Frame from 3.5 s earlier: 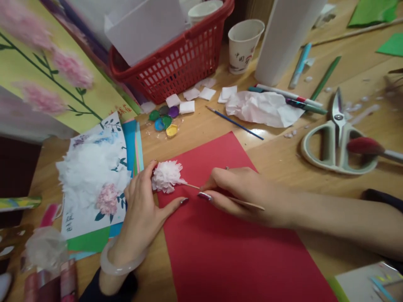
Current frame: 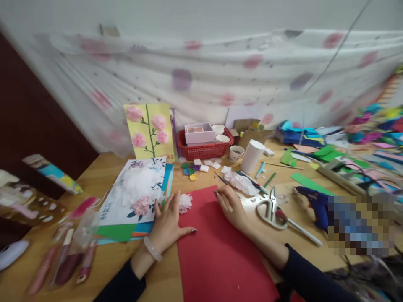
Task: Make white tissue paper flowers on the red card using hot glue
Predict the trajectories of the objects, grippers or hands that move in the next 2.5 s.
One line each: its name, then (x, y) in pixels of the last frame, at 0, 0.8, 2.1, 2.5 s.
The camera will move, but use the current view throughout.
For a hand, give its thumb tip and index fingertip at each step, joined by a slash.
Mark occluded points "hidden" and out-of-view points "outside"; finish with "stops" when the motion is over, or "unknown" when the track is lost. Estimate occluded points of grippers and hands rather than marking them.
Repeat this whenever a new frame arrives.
blue hot glue gun: (317, 204) (314, 197) (225, 207) (224, 206)
left hand: (192, 224)/(182, 190) (195, 220)/(193, 198) (188, 230)/(180, 187) (188, 229)/(181, 189)
right hand: (222, 197)/(218, 197) (307, 198)/(315, 206) (208, 210)/(218, 223) (206, 212)/(214, 223)

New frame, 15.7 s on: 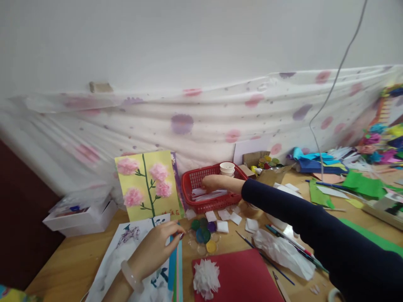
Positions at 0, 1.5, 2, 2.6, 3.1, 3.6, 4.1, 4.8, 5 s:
blue hot glue gun: hidden hidden outside outside outside (277, 299) outside (287, 286) (278, 293)
long translucent glue stick: (209, 195) hidden outside outside outside outside outside (382, 250) (362, 242)
left hand: (181, 234)/(186, 239) (208, 295)/(207, 280) outside outside outside outside outside outside/(195, 257) outside/(197, 256)
right hand: (208, 194)/(204, 194) outside (392, 282)/(392, 291) outside outside outside outside (276, 276)/outside (265, 282)/outside

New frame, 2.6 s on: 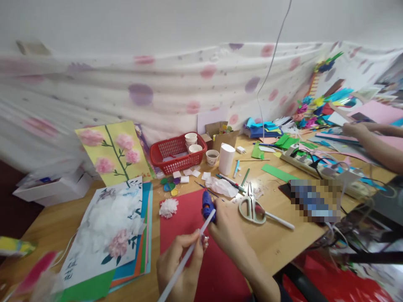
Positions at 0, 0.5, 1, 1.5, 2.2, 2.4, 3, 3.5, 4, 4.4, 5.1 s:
blue hot glue gun: (208, 206) (209, 205) (207, 205) (204, 207) (206, 192) (203, 198) (198, 206) (195, 211) (195, 211) (195, 209) (195, 207)
long translucent glue stick: (187, 256) (188, 259) (211, 260) (199, 265) (268, 172) (261, 169) (257, 175) (251, 177) (259, 183) (253, 176) (244, 168)
left hand: (201, 241)/(201, 238) (193, 242)/(196, 242) (204, 232)/(208, 235) (201, 230)/(202, 232) (171, 227)/(160, 197) (175, 229)/(163, 198) (174, 228)/(162, 199) (173, 230)/(162, 201) (173, 230)/(162, 202) (180, 203)/(185, 193) (191, 194)/(189, 185)
right hand: (212, 217)/(211, 214) (210, 214)/(210, 212) (210, 216)/(208, 211) (206, 223)/(205, 213) (202, 190)/(212, 207) (198, 196)/(210, 212) (193, 205)/(207, 219) (190, 211)/(205, 224) (189, 212)/(205, 224) (189, 212)/(203, 224) (187, 211)/(200, 220)

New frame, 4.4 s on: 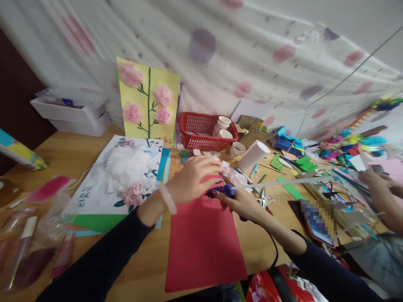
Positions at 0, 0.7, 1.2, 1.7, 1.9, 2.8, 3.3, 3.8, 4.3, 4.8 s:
blue hot glue gun: (222, 191) (224, 190) (220, 192) (222, 193) (221, 192) (222, 193) (226, 196) (226, 198) (226, 199) (233, 202)
long translucent glue stick: (280, 183) (277, 173) (275, 180) (279, 184) (280, 186) (279, 184) (286, 190) (283, 196) (281, 198) (291, 199)
left hand: (217, 182)/(224, 174) (235, 178)/(235, 168) (181, 210)/(179, 181) (181, 216)/(178, 177) (181, 216)/(177, 177) (181, 215)/(178, 177) (180, 216)/(177, 178) (180, 214)/(178, 177) (195, 202)/(195, 180) (227, 205)/(234, 176)
right hand: (215, 192)/(223, 208) (213, 190)/(222, 203) (212, 194)/(217, 205) (216, 193)/(222, 206) (215, 193)/(220, 203) (217, 194)/(223, 204) (220, 196)/(229, 211) (219, 197)/(228, 212) (217, 198)/(223, 212) (224, 200)/(234, 219)

